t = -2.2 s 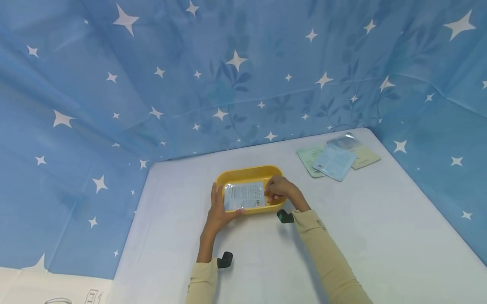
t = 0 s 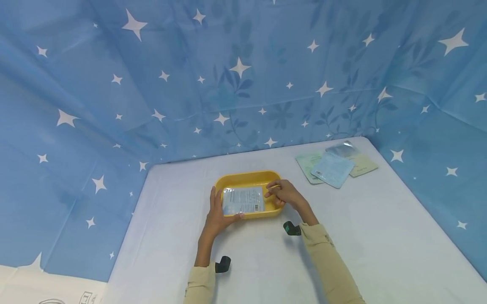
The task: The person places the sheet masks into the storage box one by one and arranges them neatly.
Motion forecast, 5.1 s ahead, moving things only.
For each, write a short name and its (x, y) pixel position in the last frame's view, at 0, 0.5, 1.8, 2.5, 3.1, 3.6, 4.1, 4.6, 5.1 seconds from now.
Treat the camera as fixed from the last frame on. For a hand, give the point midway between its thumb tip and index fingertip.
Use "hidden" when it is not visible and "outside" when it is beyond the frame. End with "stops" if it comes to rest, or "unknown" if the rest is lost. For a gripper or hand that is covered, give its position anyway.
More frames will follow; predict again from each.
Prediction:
right hand: (272, 190) (277, 187) (346, 187) (342, 188) (343, 187) (339, 185) (334, 187) (327, 189) (352, 177)

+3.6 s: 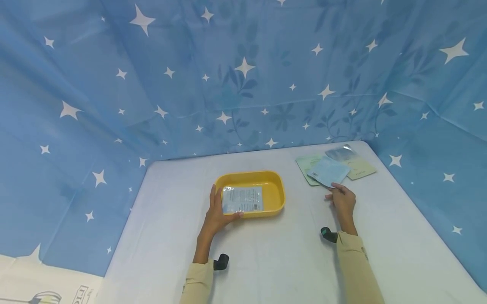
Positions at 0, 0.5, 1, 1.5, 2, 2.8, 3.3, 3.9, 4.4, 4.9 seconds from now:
right hand: (338, 187) (333, 189) (327, 191) (351, 179) (350, 179) (347, 181) (350, 183) (354, 182) (349, 183) (351, 185)

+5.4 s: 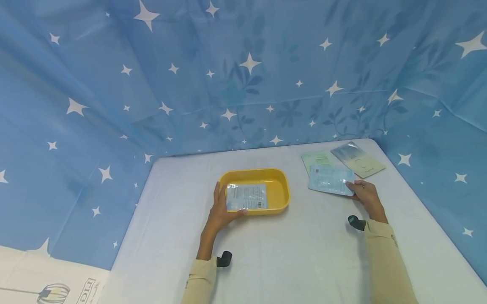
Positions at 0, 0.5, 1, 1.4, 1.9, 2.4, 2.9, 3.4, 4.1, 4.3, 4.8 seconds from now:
light blue sheet mask packet: (332, 180) (333, 181) (330, 180) (320, 180) (308, 178) (296, 176) (285, 178) (275, 180) (263, 183) stops
right hand: (354, 184) (357, 186) (353, 185) (339, 185) (329, 181) (318, 177) (308, 177) (297, 178) (284, 181) stops

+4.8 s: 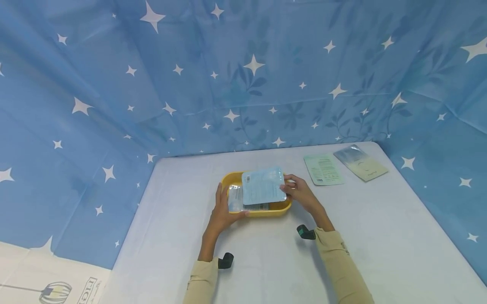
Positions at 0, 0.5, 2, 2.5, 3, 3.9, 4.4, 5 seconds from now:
light blue sheet mask packet: (264, 186) (263, 188) (252, 195) (250, 197) stops
right hand: (284, 184) (282, 184) (275, 190) (273, 195) (272, 202) stops

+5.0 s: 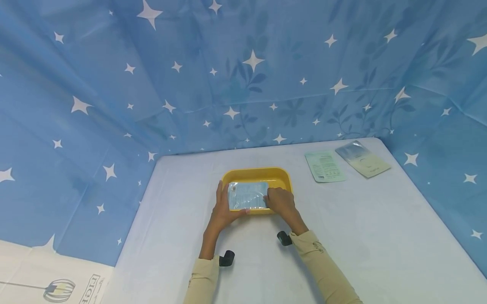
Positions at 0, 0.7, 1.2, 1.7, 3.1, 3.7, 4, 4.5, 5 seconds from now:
right hand: (271, 200) (270, 198) (268, 195) (267, 193) (346, 181) (366, 180) (371, 176) (371, 177) (382, 179)

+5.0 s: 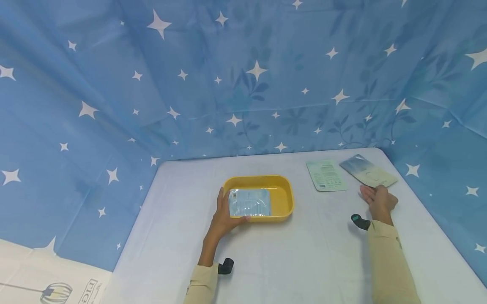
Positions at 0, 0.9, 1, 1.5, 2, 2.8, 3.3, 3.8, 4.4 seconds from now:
blue and pale yellow gradient sheet mask packet: (368, 171) (369, 174) (370, 176) (370, 176) (368, 178) (364, 180) (362, 181) (359, 177) (324, 173)
right hand: (383, 189) (385, 187) (386, 187) (388, 188) (387, 189) (393, 193) (384, 192) (377, 189) (345, 179)

